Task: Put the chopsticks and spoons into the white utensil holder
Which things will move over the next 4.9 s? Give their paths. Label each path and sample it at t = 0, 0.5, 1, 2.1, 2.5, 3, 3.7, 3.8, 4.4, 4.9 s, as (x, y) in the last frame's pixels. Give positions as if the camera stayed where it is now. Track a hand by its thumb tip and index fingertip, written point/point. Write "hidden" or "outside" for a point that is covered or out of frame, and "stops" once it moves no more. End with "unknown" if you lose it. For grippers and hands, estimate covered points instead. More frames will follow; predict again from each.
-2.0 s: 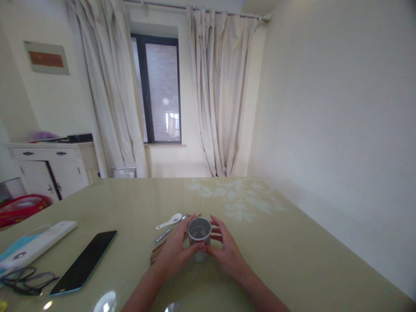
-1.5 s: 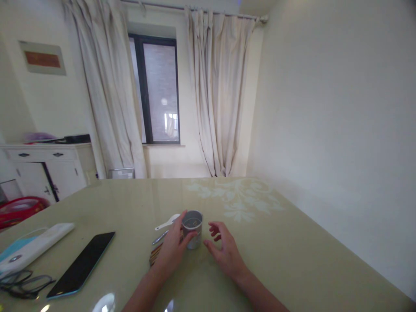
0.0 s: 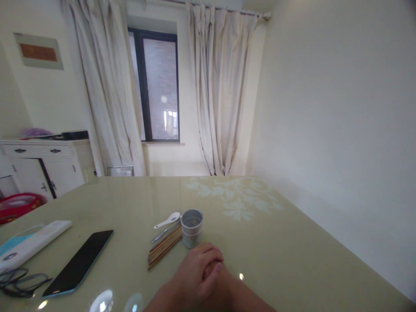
white utensil holder: (192, 229) (192, 229) (199, 231) (203, 236) (196, 227) (193, 225) (227, 222) (229, 221) (203, 256) (205, 265)
wooden chopstick: hidden hidden hidden hidden hidden hidden hidden hidden (196, 231) (199, 223)
left hand: (220, 267)/(226, 265) (180, 225)/(171, 207) (202, 232)/(192, 213) (206, 253)/(202, 217) (198, 237)/(194, 216) (194, 239)/(188, 214) (177, 235)/(179, 236) (177, 236)/(178, 238) (182, 239)/(183, 241) (194, 231)/(194, 234)
right hand: (200, 242)/(202, 233) (223, 221)/(218, 217) (209, 227)/(205, 225) (198, 247)/(203, 224) (204, 236)/(211, 217) (218, 219)/(218, 213) (224, 223)/(229, 212) (225, 223)/(231, 212) (209, 276)/(202, 241) (226, 223)/(202, 229)

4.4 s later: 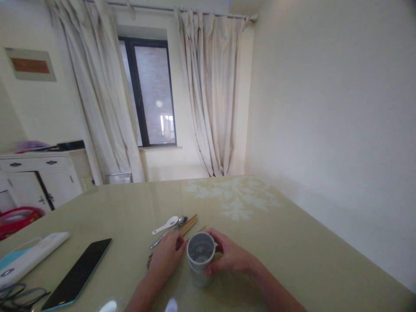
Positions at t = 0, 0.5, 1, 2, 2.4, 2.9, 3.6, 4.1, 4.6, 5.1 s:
white utensil holder: (202, 258) (204, 267) stops
wooden chopstick: (195, 234) (197, 225) (230, 202) (204, 234) stops
wooden chopstick: hidden hidden hidden (201, 227) (212, 218) (228, 215) (209, 233) stops
wooden chopstick: hidden hidden hidden hidden hidden hidden (188, 236) (193, 227) (236, 211) (219, 229)
left hand: (182, 243)/(183, 245) (192, 233)/(193, 237) (179, 231)/(181, 234) (195, 232)/(196, 236) (191, 230)/(196, 229) (177, 238)/(178, 241) (180, 240)/(182, 243) (191, 231)/(192, 235) (179, 231)/(181, 234) (179, 240)/(181, 242)
right hand: (207, 278)/(200, 243) (222, 224)/(200, 231) (265, 203)/(237, 196) (216, 221)/(205, 231) (226, 216)/(219, 209) (249, 209)/(239, 201) (215, 229)/(207, 221) (218, 222)/(208, 226) (242, 206)/(239, 199) (220, 220)/(224, 201)

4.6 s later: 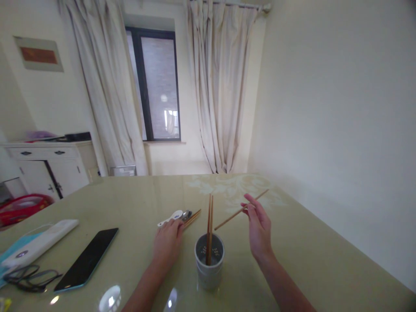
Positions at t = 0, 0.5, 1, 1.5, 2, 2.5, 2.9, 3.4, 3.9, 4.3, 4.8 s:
wooden chopstick: (242, 209) (224, 225) (220, 228) (216, 228) (214, 229) hidden hidden hidden hidden hidden hidden
wooden chopstick: hidden hidden (187, 225) (185, 226) (200, 227) (243, 210) (232, 221) (217, 228) hidden hidden hidden
wooden chopstick: hidden hidden hidden hidden hidden hidden hidden (194, 229) (229, 213) (237, 218) (221, 230)
wooden chopstick: hidden hidden hidden hidden hidden hidden hidden (192, 217) (192, 217) (188, 223) (207, 227)
left hand: (183, 225)/(186, 227) (183, 233)/(185, 235) (185, 235)/(187, 238) (186, 235)/(188, 238) (197, 231)/(198, 235) (181, 227)/(183, 228) (180, 232)/(183, 234) (189, 232)/(191, 234) (194, 227)/(195, 235) (179, 233)/(182, 233) (200, 233)/(202, 235)
right hand: (248, 204)/(245, 196) (226, 216)/(230, 198) (221, 219)/(221, 207) (217, 223)/(215, 213) (215, 221)/(214, 228) (253, 202)/(250, 205) (238, 208)/(234, 208) (220, 218)/(218, 225) (232, 209)/(230, 214) (245, 206)/(242, 208) (215, 222)/(213, 234)

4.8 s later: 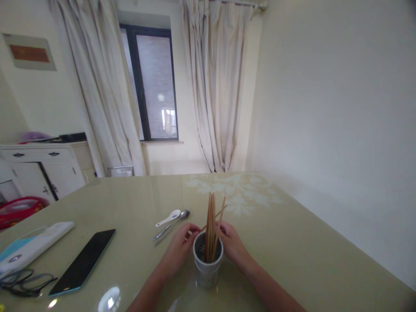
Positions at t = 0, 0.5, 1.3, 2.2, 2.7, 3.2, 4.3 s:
metal spoon: (175, 224) (175, 224) (175, 224) (183, 216) (193, 206) (217, 231) (221, 228)
wooden chopstick: (205, 226) (250, 206) (219, 223) (216, 223) (217, 227) hidden hidden
left hand: (198, 232)/(200, 234) (197, 220)/(201, 228) (207, 234)/(210, 233) (172, 230)/(176, 230) (185, 220)/(189, 219) (202, 245)/(211, 236) (173, 226)/(177, 221)
right hand: (213, 221)/(211, 233) (255, 198)/(250, 194) (214, 222)/(217, 235) (216, 220)/(217, 239) (229, 217)/(227, 211) (230, 225)/(224, 224) (220, 216)/(218, 218)

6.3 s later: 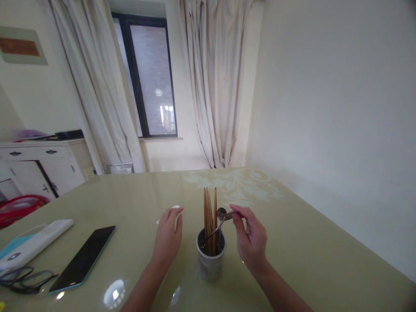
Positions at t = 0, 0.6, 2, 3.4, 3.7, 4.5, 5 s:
white utensil holder: (211, 255) (211, 255) (211, 255) (247, 216) (270, 210) (277, 204) (279, 206)
white ceramic spoon: (175, 208) (171, 212) (214, 234) (244, 208) (268, 200) (275, 195) (275, 196)
metal spoon: (221, 218) (221, 218) (221, 218) (250, 194) (275, 188) (281, 184) (283, 185)
metal spoon: (220, 225) (209, 228) (204, 222) (236, 194) (260, 188) hidden hidden
bunch of wooden chopsticks: (210, 220) (210, 220) (210, 220) (240, 187) (266, 182) (272, 179) (273, 178)
left hand: (180, 215)/(184, 210) (164, 219)/(169, 217) (201, 245)/(197, 218) (217, 243)/(210, 221) (216, 241)/(211, 223) (217, 241)/(212, 227) (217, 242)/(212, 229)
right hand: (235, 215)/(229, 209) (215, 225)/(210, 214) (217, 225)/(216, 229) (239, 210)/(251, 203) (263, 203)/(274, 200) (272, 207)/(280, 205) (277, 204)/(294, 198)

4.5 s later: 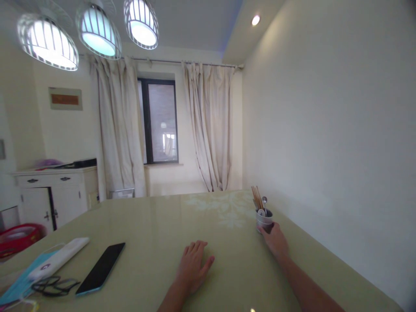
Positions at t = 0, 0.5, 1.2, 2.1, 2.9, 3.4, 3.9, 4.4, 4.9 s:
white utensil holder: (264, 222) (263, 223) (263, 223) (260, 221) (198, 256) (195, 262) stops
white ceramic spoon: (261, 213) (260, 213) (260, 213) (256, 213) (193, 248) (191, 254) (192, 252) (194, 249) (195, 249)
metal spoon: (265, 203) (265, 203) (265, 203) (262, 204) (204, 228) (202, 231) stops
metal spoon: hidden hidden hidden (253, 205) (189, 232) (185, 239) (186, 238) stops
bunch of wooden chopsticks: (257, 198) (257, 198) (257, 198) (255, 198) (196, 226) (190, 227) (194, 225) (163, 199) hidden
left hand: (212, 256)/(208, 245) (212, 256)/(208, 247) (207, 263)/(215, 244) (205, 255)/(203, 251) (168, 228)/(183, 231) (196, 217)/(196, 215) (201, 209)/(200, 214) (161, 178)/(161, 182) unknown
right hand: (260, 225)/(268, 223) (263, 221)/(277, 215) (191, 259)/(188, 251) (254, 219)/(266, 215) (190, 265)/(199, 245) (187, 274)/(193, 247) unknown

